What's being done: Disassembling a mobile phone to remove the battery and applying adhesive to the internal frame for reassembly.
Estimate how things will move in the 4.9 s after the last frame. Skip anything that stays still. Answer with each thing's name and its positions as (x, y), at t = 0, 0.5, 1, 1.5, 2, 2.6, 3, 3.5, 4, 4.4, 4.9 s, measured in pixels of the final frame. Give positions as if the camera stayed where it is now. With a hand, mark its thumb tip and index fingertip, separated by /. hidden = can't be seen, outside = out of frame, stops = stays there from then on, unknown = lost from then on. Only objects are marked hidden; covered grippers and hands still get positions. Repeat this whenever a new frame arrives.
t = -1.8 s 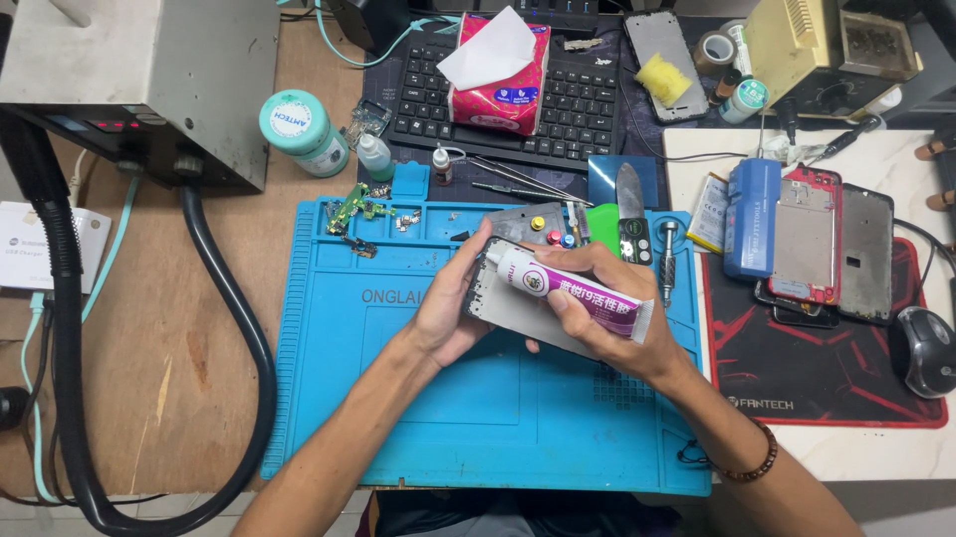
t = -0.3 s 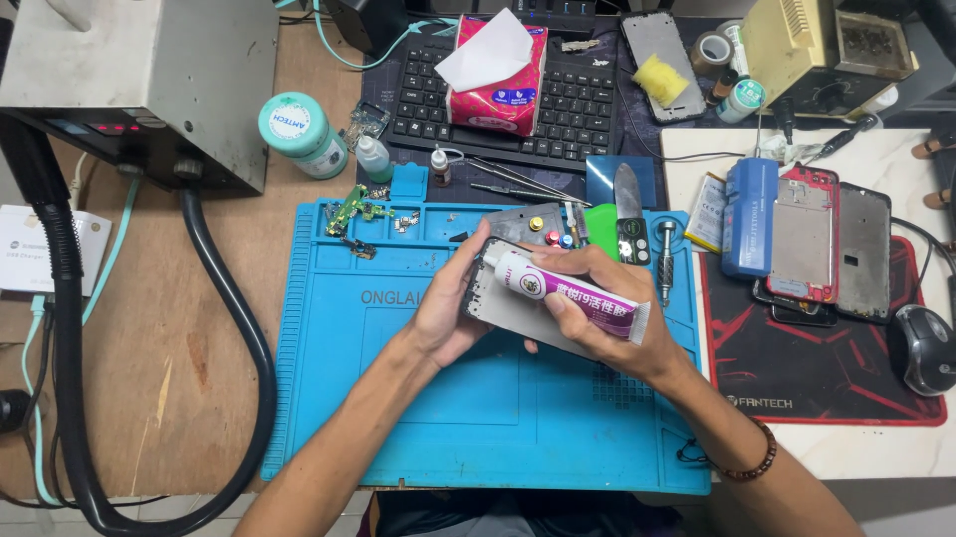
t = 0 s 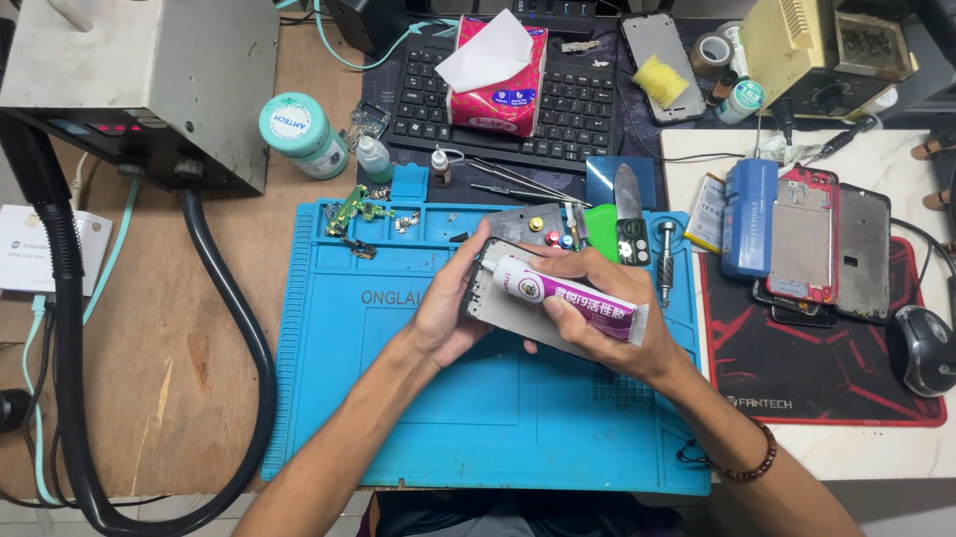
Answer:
purple and white glue tube: (568, 297) (567, 300) (566, 300) (566, 300) (565, 302) (563, 305) (565, 303) (562, 307) (561, 310) (562, 307) (642, 265)
black-edged silver phone frame: (539, 301) (540, 302) (538, 301) (538, 301) (538, 302) (539, 302) (539, 301) (539, 301) (541, 302) (542, 302) (539, 274)
left hand: (490, 208)/(555, 241) (491, 206)/(553, 240) (491, 210)/(566, 244) (482, 213)/(547, 244) (478, 211)/(565, 246) (477, 211)/(567, 247) (480, 210)/(566, 245) (483, 210)/(568, 245) (483, 211)/(568, 245) (480, 212)/(568, 245) (469, 226)/(550, 211)
right hand: (544, 296)/(538, 269) (546, 301)/(537, 272) (545, 301)/(534, 271) (545, 302)/(535, 275) (542, 305)/(530, 273) (542, 304)/(529, 275) (545, 308)/(530, 279) (544, 310)/(530, 284) (543, 314)/(529, 287) (545, 311)/(531, 282) (634, 263)/(617, 221)

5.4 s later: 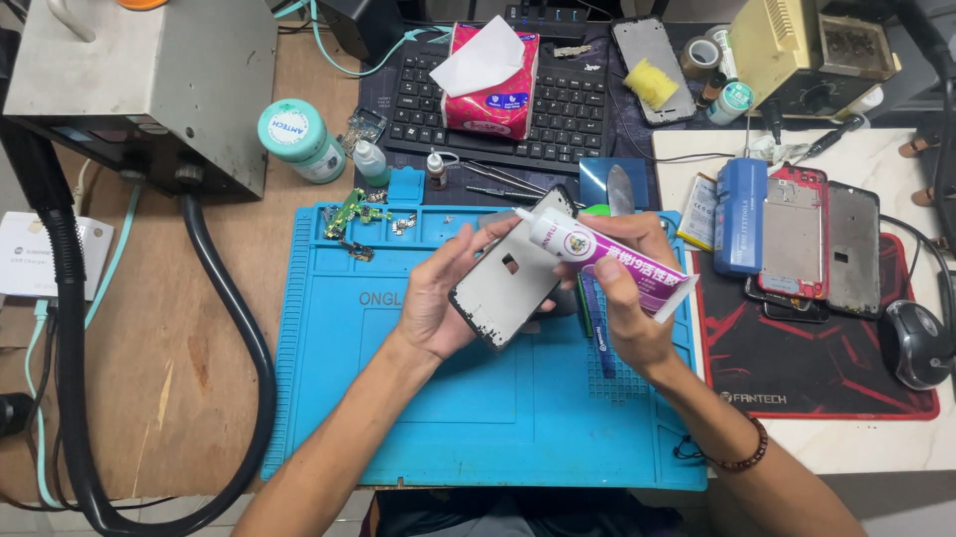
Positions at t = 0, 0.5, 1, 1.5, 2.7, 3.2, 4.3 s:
purple and white glue tube: (609, 260) (641, 258) (571, 287) (566, 296) (574, 300) (602, 276) (581, 323)
black-edged silver phone frame: (517, 268) (514, 274) (497, 277) (504, 280) (504, 278) (551, 214) (557, 240)
left hand: (470, 231)/(529, 220) (471, 273)/(506, 224) (479, 229)/(522, 228) (478, 231)/(510, 220) (487, 229)/(523, 223) (559, 152)/(598, 150) (547, 189)/(585, 178)
right hand: (605, 261)/(587, 224) (640, 262)/(625, 214) (554, 288)/(556, 257) (549, 300)/(550, 270) (557, 300)/(555, 273) (588, 281)/(585, 247) (560, 324)/(556, 299)

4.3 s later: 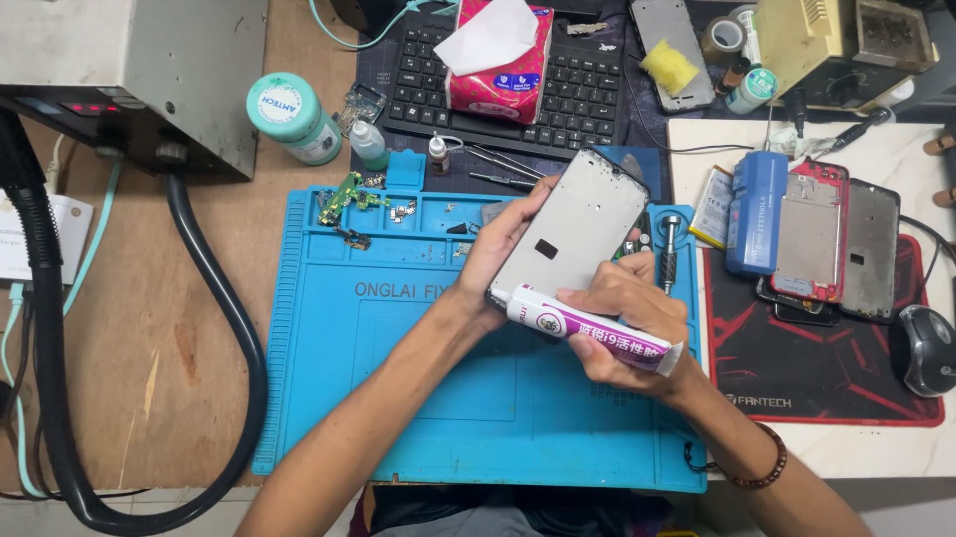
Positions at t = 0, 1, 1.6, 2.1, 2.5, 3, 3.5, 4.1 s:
purple and white glue tube: (590, 330) (592, 328) (595, 327) (599, 325) (604, 317) (601, 322) (604, 322) (607, 317)
left hand: (559, 186)/(601, 174) (544, 188)/(577, 176) (525, 176)/(558, 165) (547, 187)/(590, 171) (556, 185)/(603, 171) (542, 191)/(576, 178) (537, 192)/(572, 176) (546, 191)/(578, 182)
right hand: (567, 330)/(563, 302) (568, 328)/(567, 302) (574, 328)/(572, 303) (576, 323)/(575, 297) (582, 320)/(580, 294) (579, 325)/(581, 297) (580, 323)/(582, 296) (587, 319)/(590, 290)

